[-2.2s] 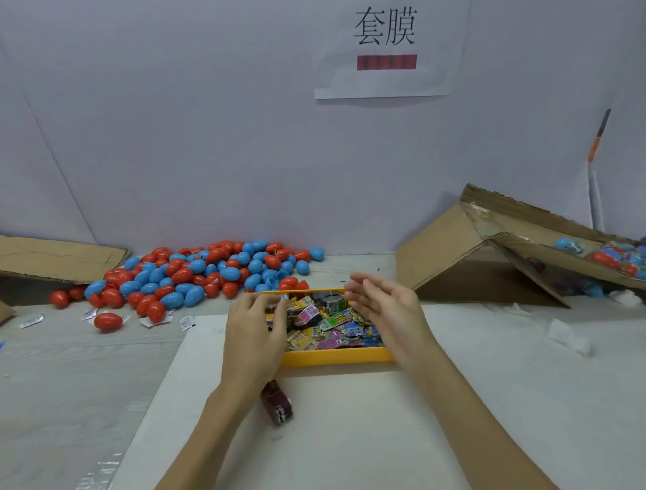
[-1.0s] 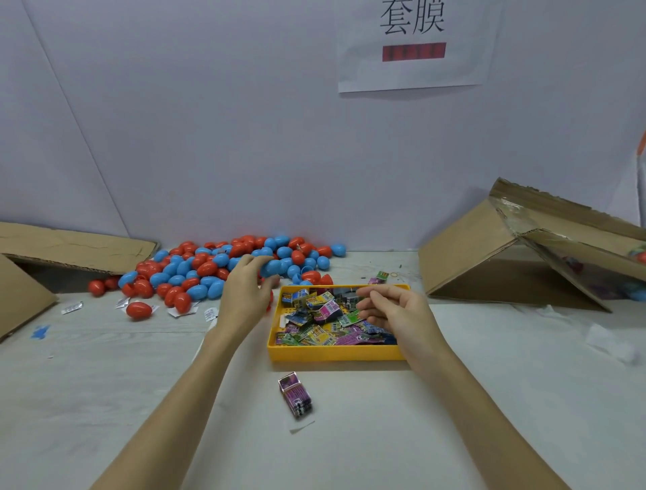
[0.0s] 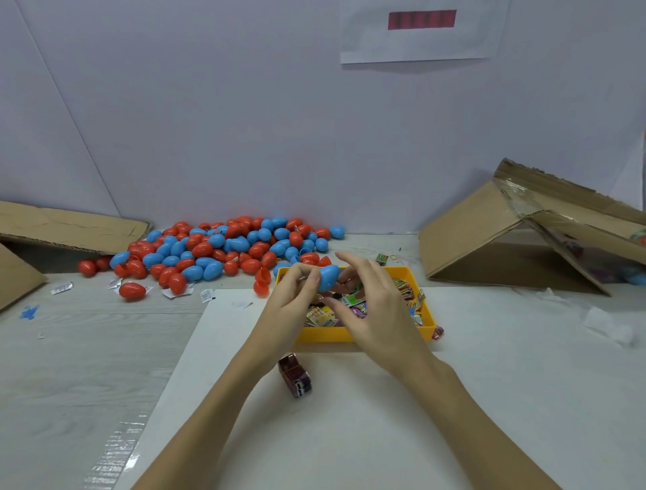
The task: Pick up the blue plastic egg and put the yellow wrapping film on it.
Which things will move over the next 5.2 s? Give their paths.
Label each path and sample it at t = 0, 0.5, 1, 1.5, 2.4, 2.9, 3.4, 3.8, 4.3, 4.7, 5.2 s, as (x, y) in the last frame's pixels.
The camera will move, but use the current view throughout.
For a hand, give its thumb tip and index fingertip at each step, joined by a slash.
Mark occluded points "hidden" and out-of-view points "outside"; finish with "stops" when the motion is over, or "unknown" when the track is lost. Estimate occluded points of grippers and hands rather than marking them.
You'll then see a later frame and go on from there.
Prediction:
blue plastic egg: (327, 278) (308, 273) (304, 274) (299, 276) (303, 287) (318, 276) (326, 282) (330, 285) (317, 280) (322, 294) (320, 287)
yellow wrapping film: hidden hidden hidden (345, 301) (333, 280) (349, 290) (341, 296) (348, 295) (349, 290) (343, 291) (346, 280)
left hand: (318, 271)/(328, 275) (302, 257)/(313, 263) (296, 255)/(309, 261) (309, 270)/(311, 256) (332, 287)/(329, 282) (322, 273)/(319, 268) (326, 280)/(332, 267) (333, 282)/(335, 269) (318, 275)/(333, 275) (340, 287)/(343, 286) (336, 278)/(337, 276)
right hand: (324, 299)/(335, 253) (342, 295)/(338, 289) (330, 306)/(326, 314) (351, 288)/(351, 272) (344, 277)/(337, 276) (352, 286)/(352, 295) (346, 289)/(338, 302) (350, 285)/(340, 302) (356, 284)/(340, 295) (348, 286)/(333, 288) (348, 288)/(349, 279)

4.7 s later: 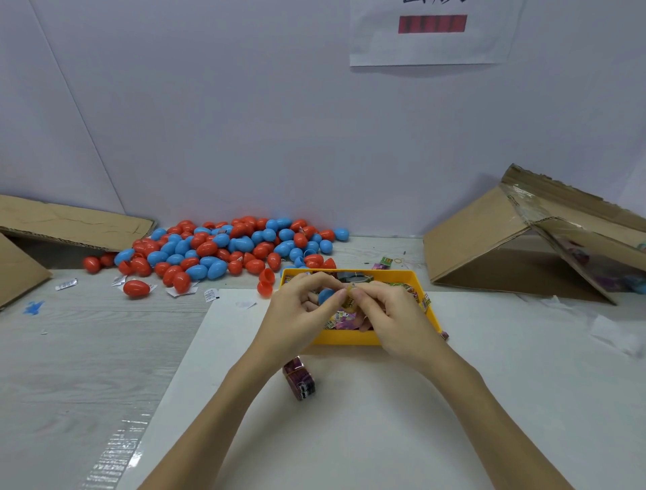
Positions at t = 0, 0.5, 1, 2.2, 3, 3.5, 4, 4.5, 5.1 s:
blue plastic egg: (328, 296) (326, 289) (337, 280) (339, 281) (341, 279) stops
yellow wrapping film: (348, 294) (352, 283) (358, 282) (353, 278) (353, 278) (353, 288) (356, 290) stops
left hand: (346, 290)/(349, 288) (343, 281)/(343, 279) (333, 277)/(336, 263) (340, 283)/(336, 268) (346, 290)/(339, 265) (350, 293)/(341, 253) (346, 292)/(342, 260) (351, 288)/(347, 268) (347, 288)/(351, 263)
right hand: (354, 289)/(339, 291) (353, 291)/(355, 281) (363, 281)/(356, 283) (358, 282)/(359, 266) (352, 284)/(357, 270) (357, 278)/(345, 274) (356, 277)/(338, 280) stops

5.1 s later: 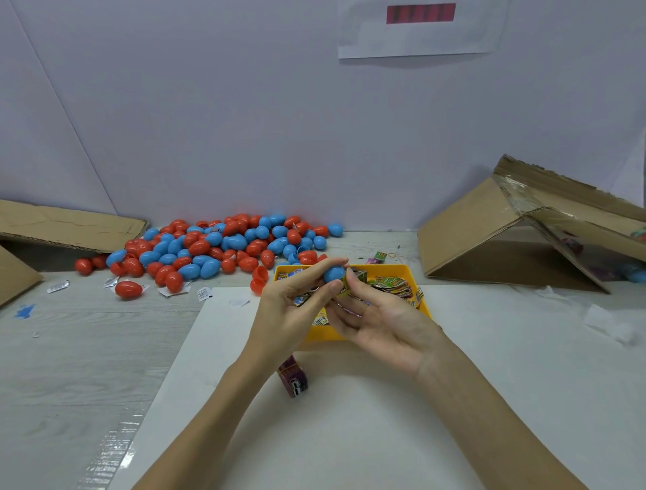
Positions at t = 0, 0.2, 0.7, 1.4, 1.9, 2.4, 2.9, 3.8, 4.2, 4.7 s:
blue plastic egg: (335, 276) (335, 276) (335, 276) (339, 279) (341, 285) (343, 294) (333, 290) (338, 278) stops
left hand: (337, 284)/(341, 258) (338, 284)/(343, 260) (335, 282)/(341, 260) (331, 278)/(339, 264) (337, 277)/(343, 264) (334, 281)/(340, 270) (323, 275)/(335, 269) (335, 286)/(329, 257) (329, 277)/(330, 259) (347, 295)/(338, 262)
right hand: (342, 274)/(325, 276) (342, 273)/(324, 275) (339, 274)/(319, 283) (338, 273)/(317, 280) (346, 265)/(324, 279) (353, 265)/(329, 283) (340, 281)/(326, 291) (344, 274)/(332, 273) (342, 273)/(324, 278) (355, 269)/(330, 296)

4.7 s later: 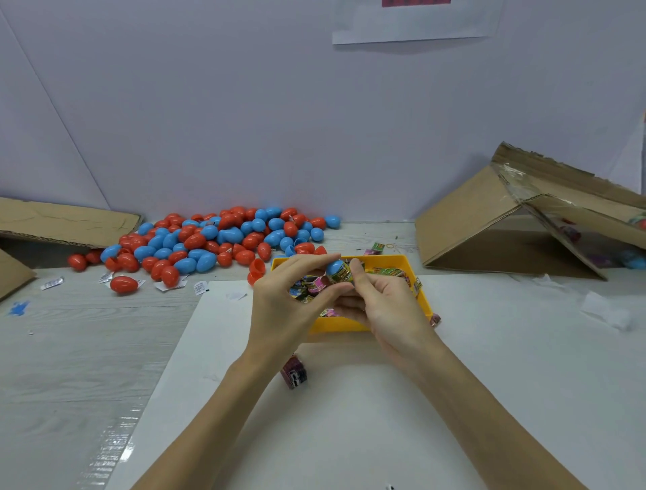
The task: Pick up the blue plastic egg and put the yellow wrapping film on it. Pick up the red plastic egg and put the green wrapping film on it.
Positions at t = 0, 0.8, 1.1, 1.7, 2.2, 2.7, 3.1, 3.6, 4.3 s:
blue plastic egg: (338, 271) (340, 275) (331, 279) (336, 271) (637, 218) stops
yellow wrapping film: (341, 273) (347, 276) (336, 277) (338, 265) (579, 196) hidden hidden hidden hidden
red plastic egg: (263, 252) (263, 252) (263, 252) (263, 252) (263, 252) (263, 252) (254, 239) (302, 253) (321, 263)
left hand: (345, 286)/(335, 252) (337, 287)/(332, 265) (341, 286)/(333, 256) (347, 296)/(332, 253) (335, 285)/(328, 276) (218, 277)/(227, 263) (272, 241)/(271, 250) (309, 264)/(301, 242) (321, 266)/(328, 239)
right hand: (353, 260)/(328, 287) (329, 274)/(322, 279) (317, 285)/(331, 264) (328, 280)/(338, 259) (459, 190)/(450, 185) (363, 263)/(349, 267) (365, 264)/(352, 269) (363, 265)/(350, 268) (333, 264)/(323, 267)

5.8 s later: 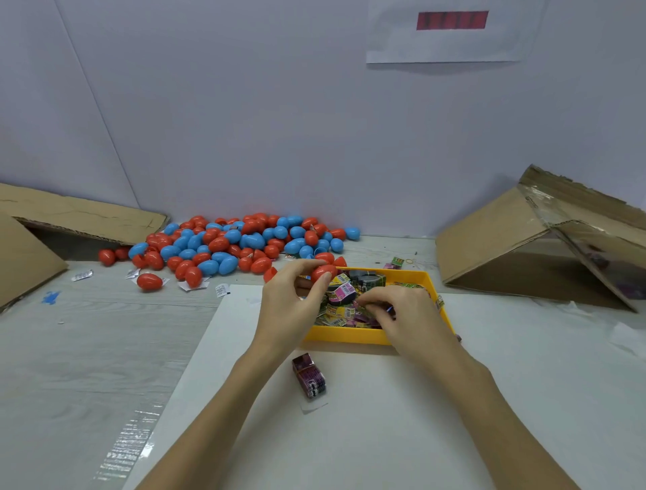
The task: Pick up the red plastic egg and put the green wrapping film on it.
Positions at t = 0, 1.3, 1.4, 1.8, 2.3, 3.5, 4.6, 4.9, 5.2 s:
red plastic egg: (323, 274) (329, 282) (331, 281) (328, 273) (348, 282) (331, 293) (345, 285) stops
green wrapping film: (361, 308) (353, 290) (352, 291) (364, 290) (369, 283) (361, 293) (369, 288) (367, 296) (368, 293)
left hand: (328, 271)/(325, 259) (348, 287)/(347, 284) (350, 288)/(348, 284) (331, 272)/(338, 260) (352, 286)/(347, 270) (353, 293)/(354, 289) (354, 293)/(360, 271) (355, 289)/(361, 269) (355, 286)/(352, 271)
right hand: (368, 301)/(356, 297) (352, 295)/(350, 278) (353, 295)/(353, 289) (369, 281)/(367, 287) (377, 273)/(370, 274) (356, 296)/(355, 291) (372, 281)/(370, 287) (369, 283)/(364, 293) (369, 286)/(370, 306)

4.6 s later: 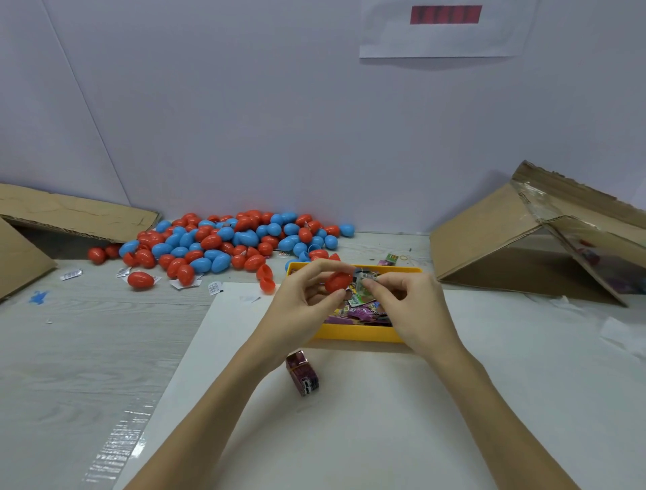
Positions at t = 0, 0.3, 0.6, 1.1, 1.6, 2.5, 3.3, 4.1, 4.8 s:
red plastic egg: (338, 282) (341, 286) (340, 282) (342, 286) (312, 275) (322, 286) (342, 277) (326, 293) (342, 284)
green wrapping film: (362, 285) (361, 293) (361, 290) (358, 297) (346, 307) (346, 286) (359, 292) (351, 293) (363, 283)
left hand: (348, 290)/(354, 267) (349, 286)/(355, 266) (349, 283)/(346, 268) (350, 288)/(350, 274) (320, 271)/(316, 260) (342, 288)/(339, 284) (346, 292)/(353, 282) (346, 293)/(347, 288) (349, 290)/(342, 270)
right hand: (366, 278)/(363, 284) (363, 280)/(358, 290) (363, 283)/(364, 303) (362, 286)/(363, 302) (347, 297)/(340, 298) (348, 295)/(350, 258) (361, 282)/(347, 280) (351, 295)/(346, 287) (370, 271)/(361, 280)

